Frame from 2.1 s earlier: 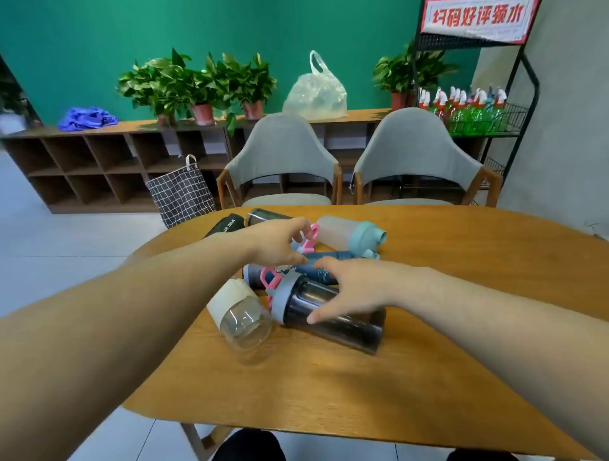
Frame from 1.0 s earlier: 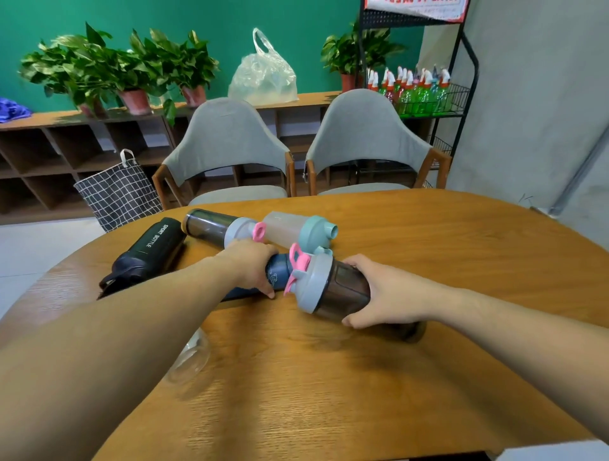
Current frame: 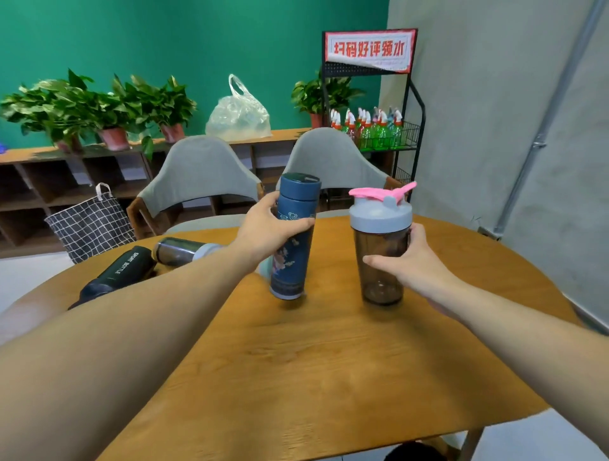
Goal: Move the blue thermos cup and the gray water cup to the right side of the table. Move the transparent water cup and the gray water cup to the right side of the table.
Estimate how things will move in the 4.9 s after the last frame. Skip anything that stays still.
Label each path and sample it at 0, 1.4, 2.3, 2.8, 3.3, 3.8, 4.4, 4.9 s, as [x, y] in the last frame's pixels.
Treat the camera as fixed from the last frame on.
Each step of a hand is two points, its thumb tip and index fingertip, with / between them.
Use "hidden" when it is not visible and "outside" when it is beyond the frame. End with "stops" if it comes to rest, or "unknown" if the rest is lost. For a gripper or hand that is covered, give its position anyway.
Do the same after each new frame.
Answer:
blue thermos cup: [293, 238] [410, 196] stops
gray shaker cup with pink cap: [382, 249] [445, 201] [451, 201] stops
transparent cup with white sleeve: [139, 368] [139, 368] [139, 368] [139, 368] outside [28, 301] [75, 268] [76, 245]
gray shaker cup with pink cap: [187, 253] [187, 253] [187, 253] [187, 253] [187, 253] [189, 257] [196, 259] [191, 231]
left hand: [315, 218]/[294, 197] [423, 191]/[384, 173] [218, 239]/[214, 243] [99, 372]/[19, 355] [59, 375]/outside [77, 287]/[11, 252] [109, 257]/[61, 226] [110, 228]/[59, 203]
right hand: [363, 256]/[393, 223] [435, 212]/[462, 199] [312, 244]/[320, 236] [195, 275]/[205, 266] [170, 273]/[178, 260] [167, 262]/[183, 234] [173, 270]/[193, 253] [173, 256]/[182, 210]

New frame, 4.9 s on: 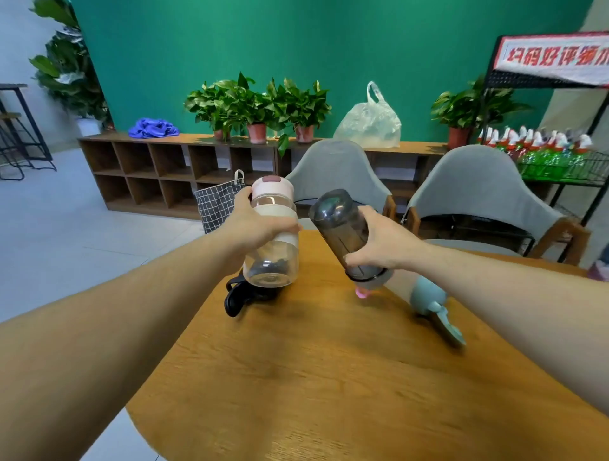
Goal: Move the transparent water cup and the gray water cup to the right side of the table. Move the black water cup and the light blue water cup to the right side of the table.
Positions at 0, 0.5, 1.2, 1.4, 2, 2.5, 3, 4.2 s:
transparent cup with white sleeve: [272, 233] [372, 249] [533, 271] [582, 271] outside outside outside outside
gray shaker cup with pink cap: [348, 238] [465, 269] outside outside outside outside outside outside
left hand: [298, 222]/[255, 189] [414, 228]/[399, 236] [607, 259]/[572, 269] outside outside outside outside [510, 280]/[498, 265]
right hand: [340, 262]/[349, 215] [487, 300]/[467, 238] outside outside outside outside outside outside

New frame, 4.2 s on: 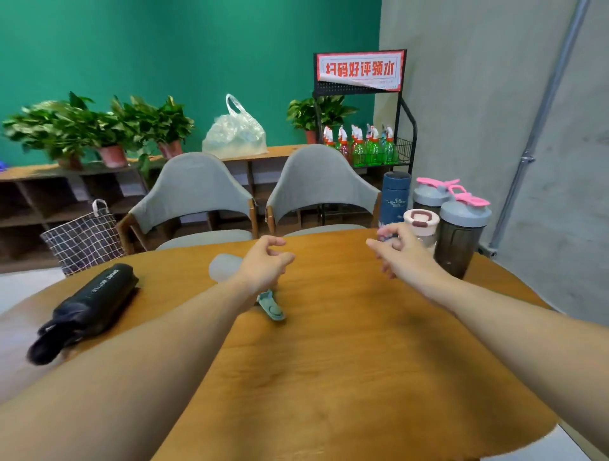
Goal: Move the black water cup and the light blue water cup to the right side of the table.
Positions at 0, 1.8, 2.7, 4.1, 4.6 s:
black sport bottle: [90, 306] [91, 305] [254, 259] [459, 267] [464, 267]
frosted shaker cup with light blue lid: [236, 275] [229, 293] [324, 260] [502, 274] [517, 270]
left hand: [292, 252]/[287, 242] [82, 333]/[132, 298] [265, 288]/[258, 235] [473, 275]/[436, 231] [507, 258]/[452, 215]
right hand: [368, 239]/[374, 232] [234, 304]/[201, 282] [321, 295]/[319, 241] [491, 285]/[511, 248] [507, 249]/[529, 211]

